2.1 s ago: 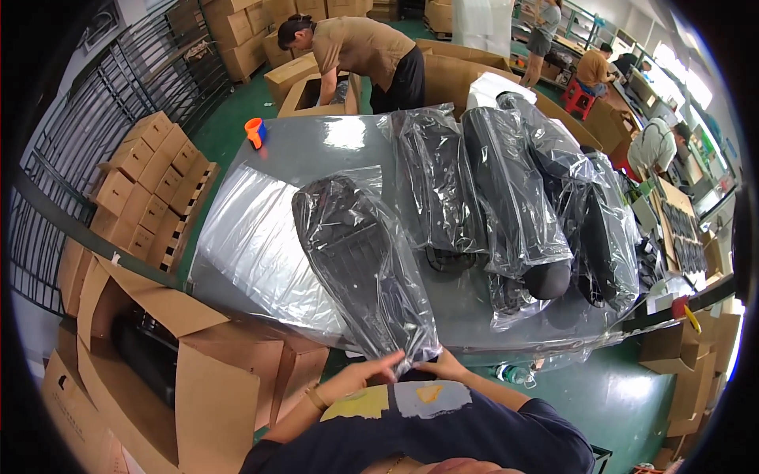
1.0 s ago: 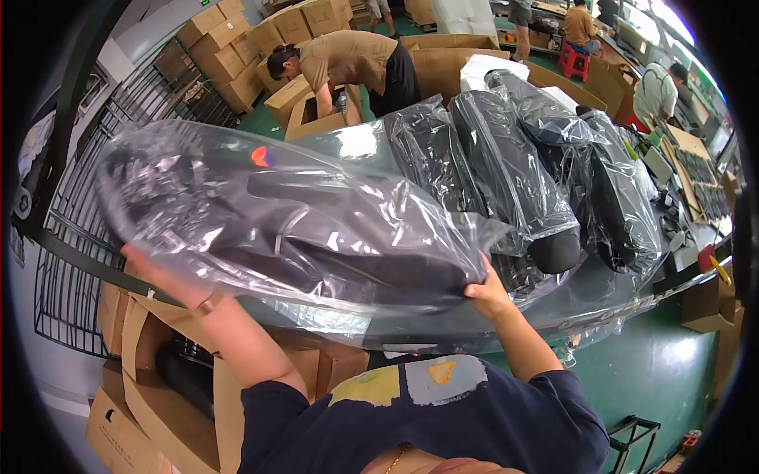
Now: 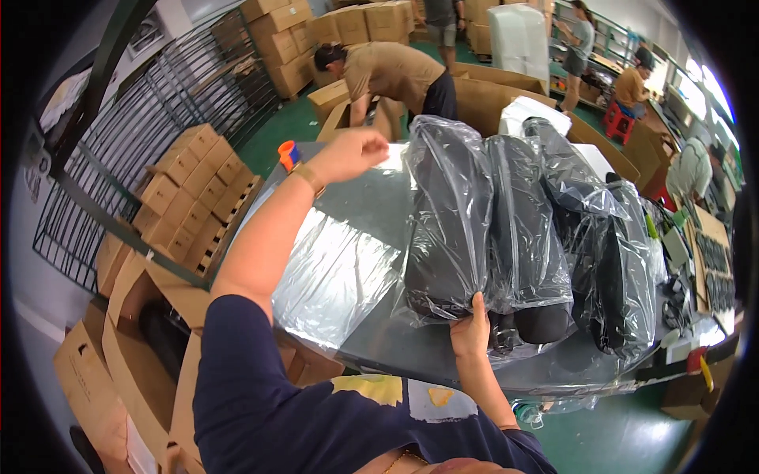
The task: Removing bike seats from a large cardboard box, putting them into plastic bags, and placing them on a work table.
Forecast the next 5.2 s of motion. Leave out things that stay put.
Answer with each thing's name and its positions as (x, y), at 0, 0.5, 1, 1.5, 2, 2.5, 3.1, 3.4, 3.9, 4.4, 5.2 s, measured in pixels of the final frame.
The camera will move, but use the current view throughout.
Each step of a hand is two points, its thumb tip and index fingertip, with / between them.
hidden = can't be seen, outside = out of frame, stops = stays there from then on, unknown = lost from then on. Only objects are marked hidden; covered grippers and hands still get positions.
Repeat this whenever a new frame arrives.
black bike seat: hidden hidden hidden (207, 376) (200, 362) (137, 370) (175, 419) (190, 425) (237, 384) (285, 392) (301, 421)
left hand: (387, 158)/(384, 152) (180, 349)/(168, 331) (207, 404)/(206, 389) (206, 364)/(181, 346) (181, 358)/(165, 344) (125, 381)/(131, 383) (221, 462)/(183, 453) (201, 457)/(195, 440) (221, 428)/(233, 417) (249, 364)/(265, 353) (252, 367)/(269, 354)
right hand: (480, 296)/(472, 290) (417, 351)/(411, 352) (218, 393)/(190, 375) (214, 391)/(196, 373) (218, 394)/(198, 376) (214, 387)/(192, 371) (225, 438)/(214, 409) (280, 425)/(258, 406) (363, 405)/(341, 386) (403, 434)/(393, 423) (402, 445)/(392, 432)

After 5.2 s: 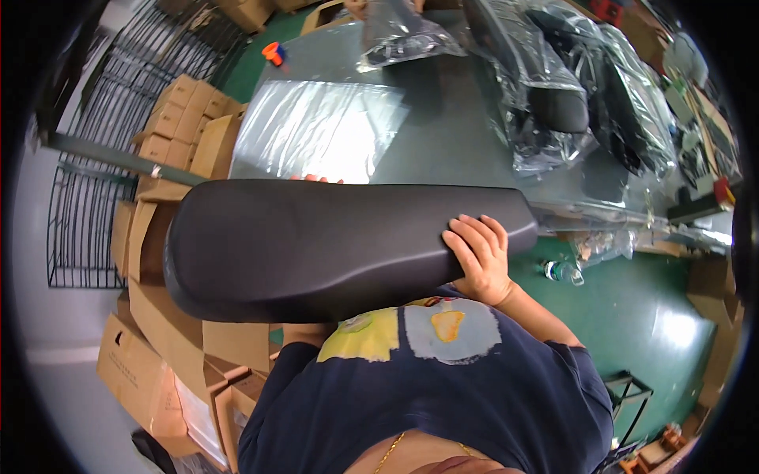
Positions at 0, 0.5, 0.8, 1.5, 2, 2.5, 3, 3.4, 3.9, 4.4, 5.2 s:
black bike seat: (344, 249) (365, 160) (290, 181) (405, 191) (412, 189) (409, 185) (419, 183) (474, 179) (493, 199) (471, 195) (458, 164)
left hand: (281, 207)/(298, 181) (284, 159)/(307, 135) (244, 127)/(253, 100) (329, 251)/(351, 243) (363, 267)/(351, 258) (360, 261)/(348, 252) (366, 277)/(351, 261) (367, 265)/(335, 245) (380, 142)/(359, 124) (387, 154)/(375, 151) (359, 154)/(357, 156)
right hand: (462, 261)/(449, 234) (473, 239)/(472, 193) (428, 136)/(418, 99) (461, 119)/(456, 117) (393, 175)/(407, 183) (408, 141)/(416, 144) (481, 122)/(475, 131) (523, 104)/(487, 104) (599, 284)/(567, 245) (512, 225)/(505, 225) (500, 165)/(490, 173)

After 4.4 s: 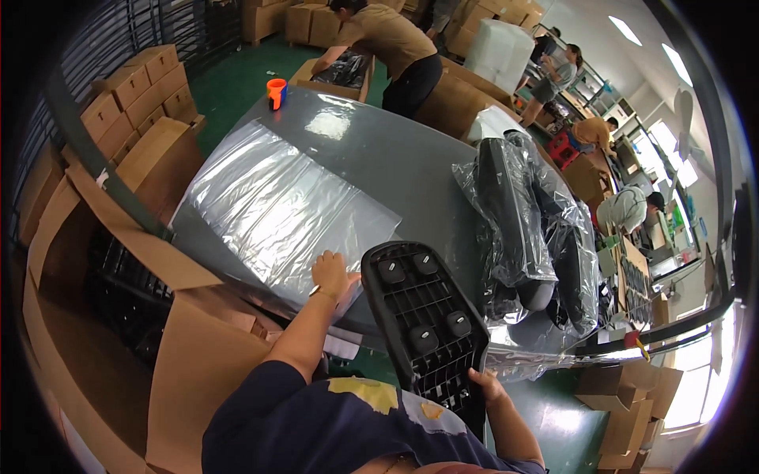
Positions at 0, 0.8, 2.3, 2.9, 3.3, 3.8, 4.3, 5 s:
black bike seat: (427, 332) (421, 302) (422, 273) (422, 273) (422, 273) (422, 273) (422, 273) (441, 267)
clear plastic bag: (296, 213) (289, 218) (303, 221) (307, 221) (334, 124) (354, 182) (413, 172) (441, 252)
left hand: (355, 270)/(343, 262) (324, 257)/(318, 257) (304, 245)/(309, 247) (306, 272)/(299, 269) (240, 187)/(257, 176) (352, 227)/(346, 231) (388, 195)/(380, 184) (418, 341)/(432, 317)
right hand: (470, 371)/(458, 366) (468, 318)/(453, 320) (355, 235)/(359, 235) (394, 184)/(398, 185) (410, 84)/(405, 90) (399, 210)/(402, 212) (453, 190)/(453, 196) (431, 367)/(430, 363)

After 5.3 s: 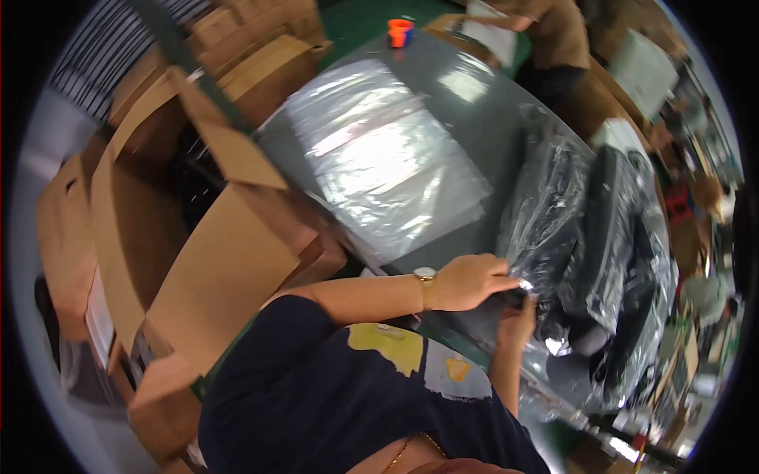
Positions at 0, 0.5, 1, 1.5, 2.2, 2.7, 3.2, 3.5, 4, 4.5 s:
black bike seat: (543, 213) (558, 173) stops
clear plastic bag: (543, 204) (556, 159) stops
black bike seat: hidden hidden (236, 237) (229, 232) (115, 172) (77, 114) (269, 159) (307, 210) (310, 194) (505, 163)
left hand: (496, 293)/(515, 285) (204, 199)/(207, 192) (199, 214)/(194, 224) (201, 208)/(205, 213) (77, 216)/(80, 198) (48, 224)/(43, 188) (132, 165)/(179, 117) (285, 199)/(268, 154) (257, 178)/(285, 161) (468, 220)/(483, 209)
right hand: (530, 299)/(525, 294) (443, 249)/(444, 239) (230, 259)/(197, 240) (230, 241)/(213, 231) (266, 253)/(268, 202) (341, 261)/(365, 207) (414, 280)/(420, 257) (459, 288)/(479, 256) (451, 284)/(447, 270) (500, 316)/(491, 307)

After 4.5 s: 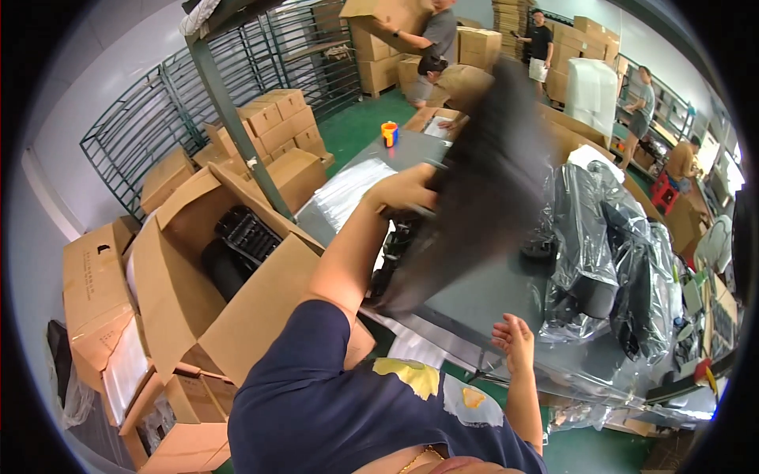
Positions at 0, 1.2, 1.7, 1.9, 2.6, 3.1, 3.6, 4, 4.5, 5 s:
black bike seat: (474, 196) (492, 350) (501, 349) (509, 343) (488, 315) (499, 310) (499, 310) (499, 310) (499, 310) (463, 293)
clear plastic bag: hidden (401, 232) (402, 235) (403, 232) (394, 209) (403, 232) (404, 178) (426, 188) (467, 230) (472, 281)
left hand: (452, 216)/(461, 213) (437, 273)/(432, 273) (431, 268)/(423, 264) (430, 259)/(428, 262) (435, 207)/(436, 211) (391, 240)/(390, 247) (411, 212)/(405, 220) (419, 219)/(418, 228) (447, 261)/(450, 240) (434, 333)/(461, 304)
right hand: (516, 321)/(507, 319) (521, 392)/(509, 395) (520, 394)/(517, 405) (524, 389)/(521, 399) (509, 303)/(522, 287) (470, 226)/(469, 225) (460, 190)/(462, 188) (471, 211)/(477, 213) (510, 277)/(506, 282) (487, 368)/(490, 356)

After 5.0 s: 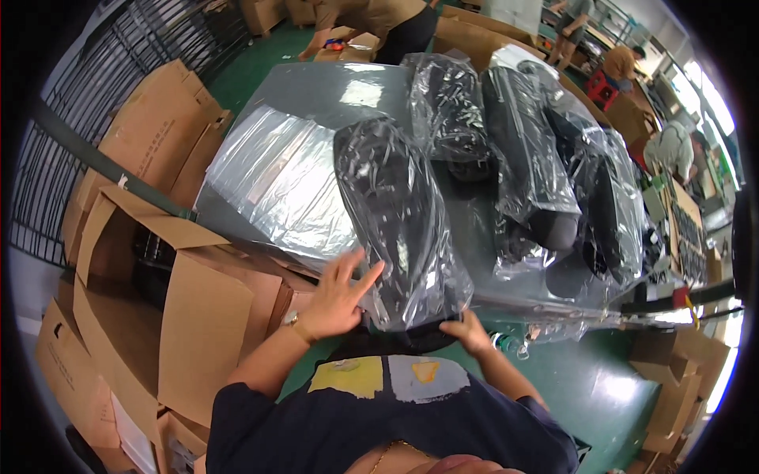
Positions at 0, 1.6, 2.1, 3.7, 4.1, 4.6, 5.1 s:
black bike seat: (394, 231) (464, 106) (423, 109) stops
clear plastic bag: (397, 225) (419, 104) stops
black bike seat: (154, 249) (154, 249) (163, 252) (255, 296) (306, 270) (374, 243) (296, 277)
left hand: (368, 306)/(390, 268) (174, 279)/(177, 291) (194, 270)/(199, 271) (142, 267)/(160, 243) (165, 246)/(193, 216) (318, 280)/(324, 247) (191, 234)/(220, 201)
right hand: (441, 324)/(441, 304) (505, 178)/(504, 184) (399, 206)/(402, 201) (418, 318)/(361, 253) (477, 318)/(454, 270) (462, 330)/(457, 310) (484, 291)/(502, 264)

